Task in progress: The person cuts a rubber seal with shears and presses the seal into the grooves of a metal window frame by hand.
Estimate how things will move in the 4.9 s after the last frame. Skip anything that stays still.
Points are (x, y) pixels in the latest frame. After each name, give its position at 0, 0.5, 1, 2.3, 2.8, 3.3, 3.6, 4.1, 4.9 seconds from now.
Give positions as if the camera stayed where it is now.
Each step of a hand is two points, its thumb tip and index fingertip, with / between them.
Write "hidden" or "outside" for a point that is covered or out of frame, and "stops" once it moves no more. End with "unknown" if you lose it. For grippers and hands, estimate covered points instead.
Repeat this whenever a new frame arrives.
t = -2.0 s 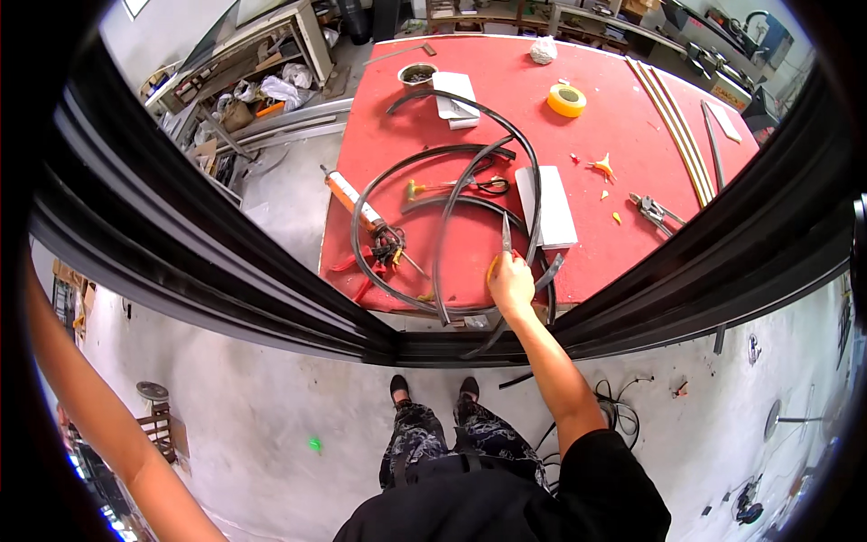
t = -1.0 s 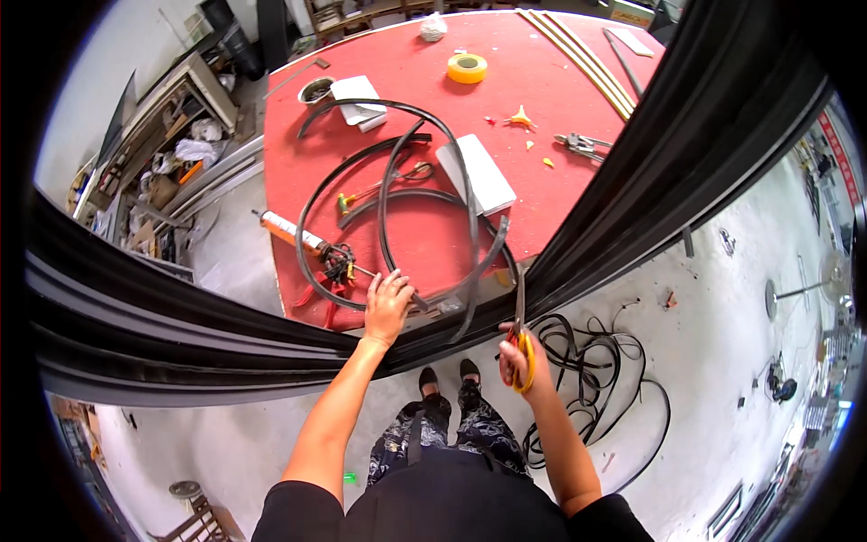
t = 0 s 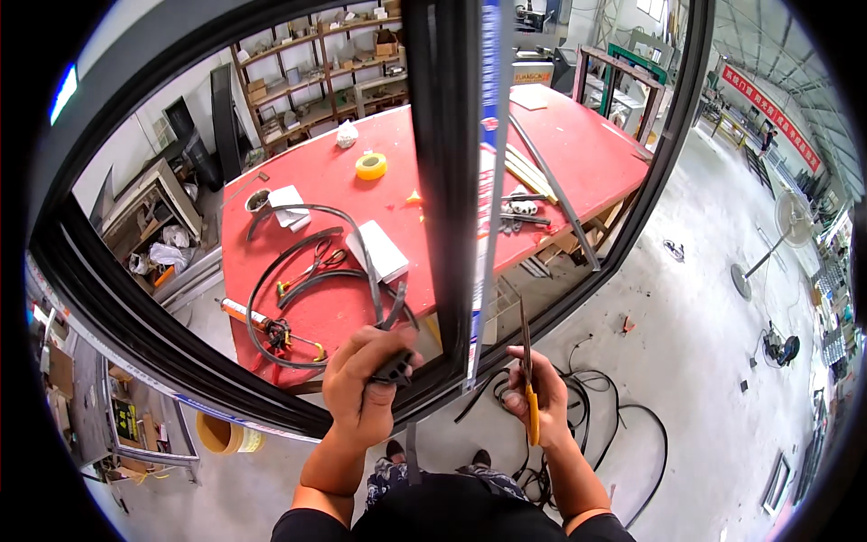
shears with orange and yellow handles: (528, 382) (606, 385) (623, 370) (505, 438) (509, 437) (552, 412) (520, 408) (494, 430) (479, 400)
short black rubber seal strip: (393, 373) (504, 366) (474, 345) (401, 443) (411, 437) (415, 407) (378, 399) (327, 331) (370, 300)
left hand: (391, 375)/(405, 336) (568, 337)/(578, 292) (531, 370)/(539, 349) (423, 471)/(435, 445) (432, 468)/(442, 448) (445, 437)/(446, 415) (387, 361)/(394, 345) (150, 238)/(162, 237) (311, 232)/(333, 219)
right hand: (497, 400)/(511, 350) (585, 398)/(588, 357) (601, 396)/(627, 334) (503, 456)/(508, 413) (504, 455)/(518, 417) (520, 431)/(537, 382) (489, 419)/(501, 377) (469, 443)/(459, 428) (460, 397)/(476, 372)

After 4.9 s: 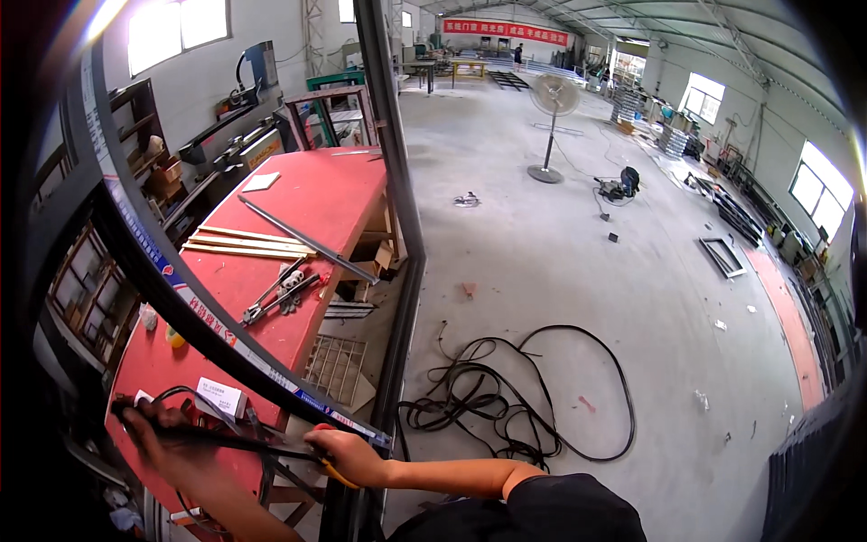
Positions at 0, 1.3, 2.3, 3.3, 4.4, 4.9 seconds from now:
shears with orange and yellow handles: (325, 455) (335, 432) (331, 467) (328, 476) (345, 458) (434, 478)
short black rubber seal strip: (224, 439) (350, 458) (364, 502) (341, 514) outside (361, 538)
left hand: (123, 416)/(129, 401) (328, 465)/(319, 452) (327, 515)/(316, 492) (304, 526)/(306, 499) outside (306, 520)/(310, 520)
right hand: (316, 462)/(308, 437) (339, 439)/(333, 431) (372, 479)/(326, 447) (356, 493)/(333, 460) (346, 457)/(351, 462) (433, 489)/(437, 486)

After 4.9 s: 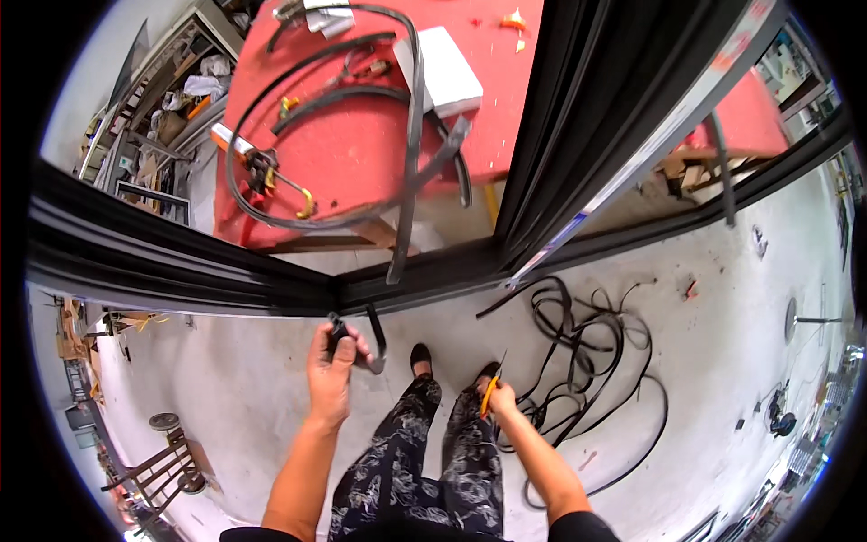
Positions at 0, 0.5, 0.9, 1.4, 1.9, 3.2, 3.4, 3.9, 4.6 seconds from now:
shears with orange and yellow handles: (493, 383) (511, 340) (493, 325) (497, 317) stops
short black rubber seal strip: (371, 358) (469, 325) (498, 325) (494, 317) stops
long black rubber seal: hidden hidden (523, 218) (523, 218) (558, 185) (570, 208) (567, 208) (567, 206) (562, 201)
left hand: (346, 338)/(352, 334) (473, 306)/(473, 306) (511, 312)/(511, 306) (513, 255)/(505, 235) (529, 250)/(520, 238) (516, 271)/(517, 251) (524, 266)/(520, 249) (528, 262)/(518, 250) (515, 261)/(514, 249)
right hand: (477, 386)/(483, 384) (501, 334)/(506, 341) (498, 305)/(507, 307) (539, 272)/(547, 268) (551, 222)/(574, 212) (549, 225)/(582, 219) (547, 226)/(583, 218) (546, 229)/(582, 223) (536, 236)/(570, 228)

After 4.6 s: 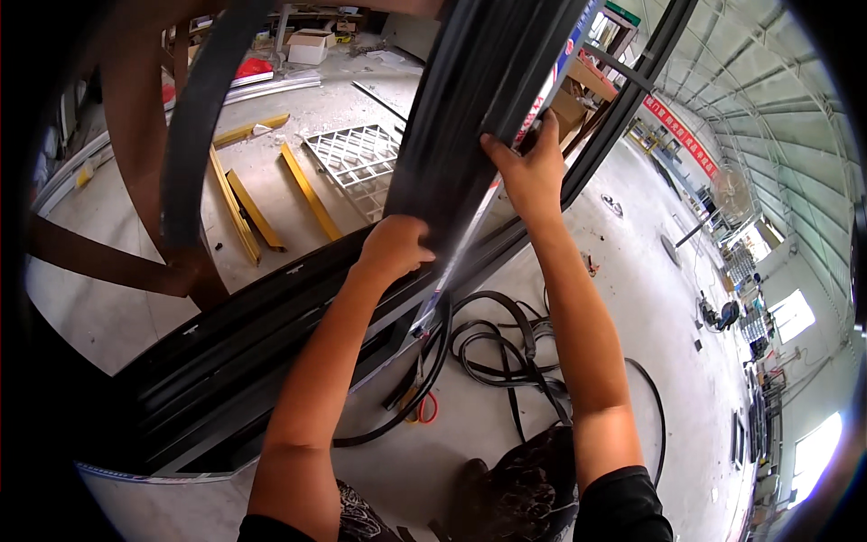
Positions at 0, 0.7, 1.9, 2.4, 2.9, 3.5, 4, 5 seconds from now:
long black rubber seal: (454, 169) (390, 189) (390, 176) (393, 186) (397, 188) (399, 185) (402, 188) (369, 165)
left hand: (430, 260)/(419, 245) (394, 257)/(387, 242) (408, 248)/(398, 233) (415, 247)/(400, 232) (419, 247)/(404, 233) (408, 242)/(402, 237) (408, 241)/(405, 239) (399, 242)/(395, 232)
right hand: (486, 138)/(533, 109) (457, 168)/(504, 140) (441, 227)/(468, 206) (423, 285)/(455, 241) (415, 267)/(450, 243) (417, 265)/(449, 248) stops

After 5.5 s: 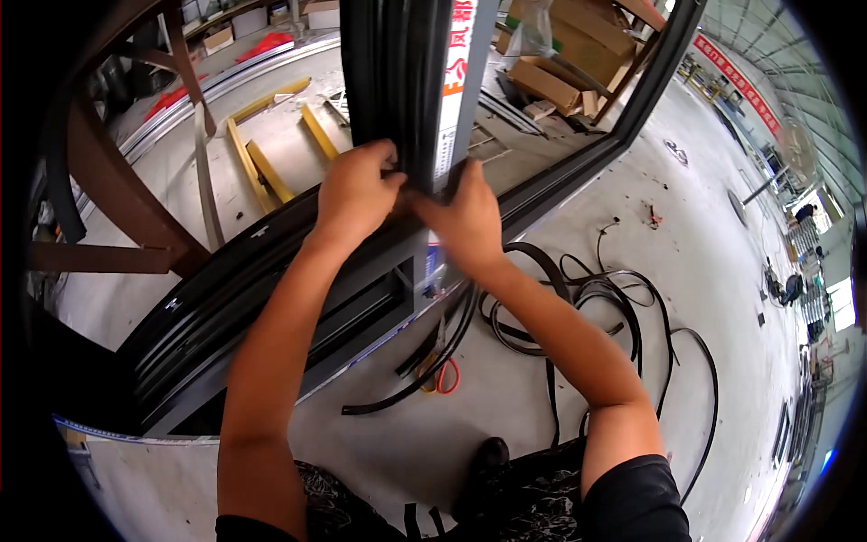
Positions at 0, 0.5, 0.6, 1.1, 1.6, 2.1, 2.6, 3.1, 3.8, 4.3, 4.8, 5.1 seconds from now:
long black rubber seal: (402, 108) (415, 101) (410, 104) (419, 104) (411, 106) (412, 101) (411, 86) (406, 84) (400, 83) (405, 84) (403, 66) (403, 59)
left hand: (402, 177)/(394, 166) (408, 154)/(398, 144) (408, 150)/(395, 141) (420, 157)/(399, 147) (407, 152)/(390, 145) (413, 152)/(393, 149) (407, 145)/(398, 134) (404, 134)/(397, 129) (395, 144)/(398, 132) (397, 151)/(396, 131) (397, 128)/(397, 108) (395, 115)/(396, 89)
right hand: (410, 196)/(455, 174) (414, 184)/(462, 170) (412, 185)/(459, 169) (421, 182)/(460, 165) (415, 178)/(461, 171) (415, 186)/(460, 167) (418, 185)/(461, 163) (421, 143)/(466, 130) (420, 149)/(474, 115) (419, 167)/(485, 108) (422, 144)/(475, 105) (419, 107)/(476, 90)

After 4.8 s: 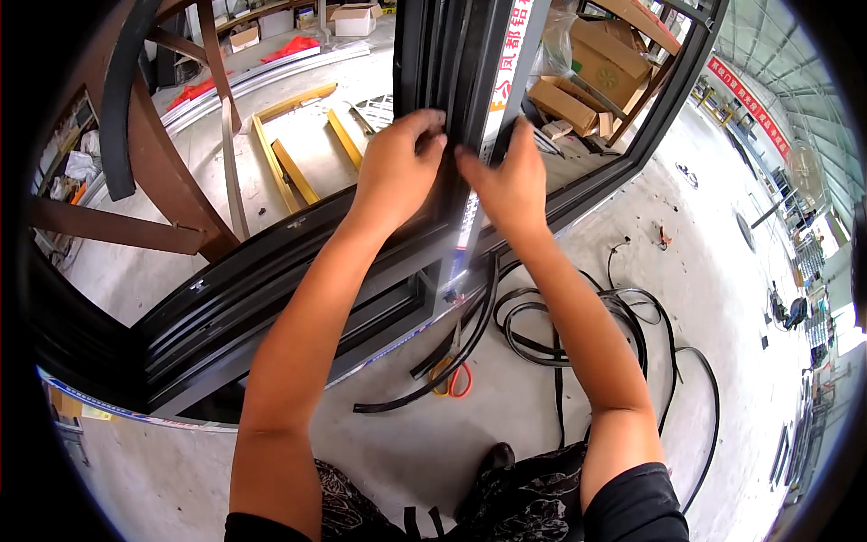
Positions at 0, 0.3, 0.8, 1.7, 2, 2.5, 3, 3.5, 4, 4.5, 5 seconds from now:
long black rubber seal: (448, 81) (449, 75) (446, 70) (446, 76) (449, 82) (437, 85) (447, 98) (445, 112) (456, 123) (454, 134) (450, 139)
left hand: (439, 137)/(439, 119) (438, 125)/(439, 101) (433, 132)/(434, 106) (434, 137)/(439, 108) (428, 142)/(439, 119) (384, 106)/(406, 96) (401, 137)/(425, 138) (400, 160)/(409, 164) (424, 205)/(435, 193) (426, 213)/(440, 201) (424, 218)/(439, 204)
right hand: (459, 153)/(509, 122) (460, 120)/(511, 108) (461, 103)/(510, 104) (469, 60)/(513, 75) (463, 102)/(519, 74) (458, 184)/(511, 143) (459, 215)/(495, 190) (457, 218)/(494, 187) (470, 215)/(495, 199) (463, 218)/(493, 201) (464, 220)/(494, 200)

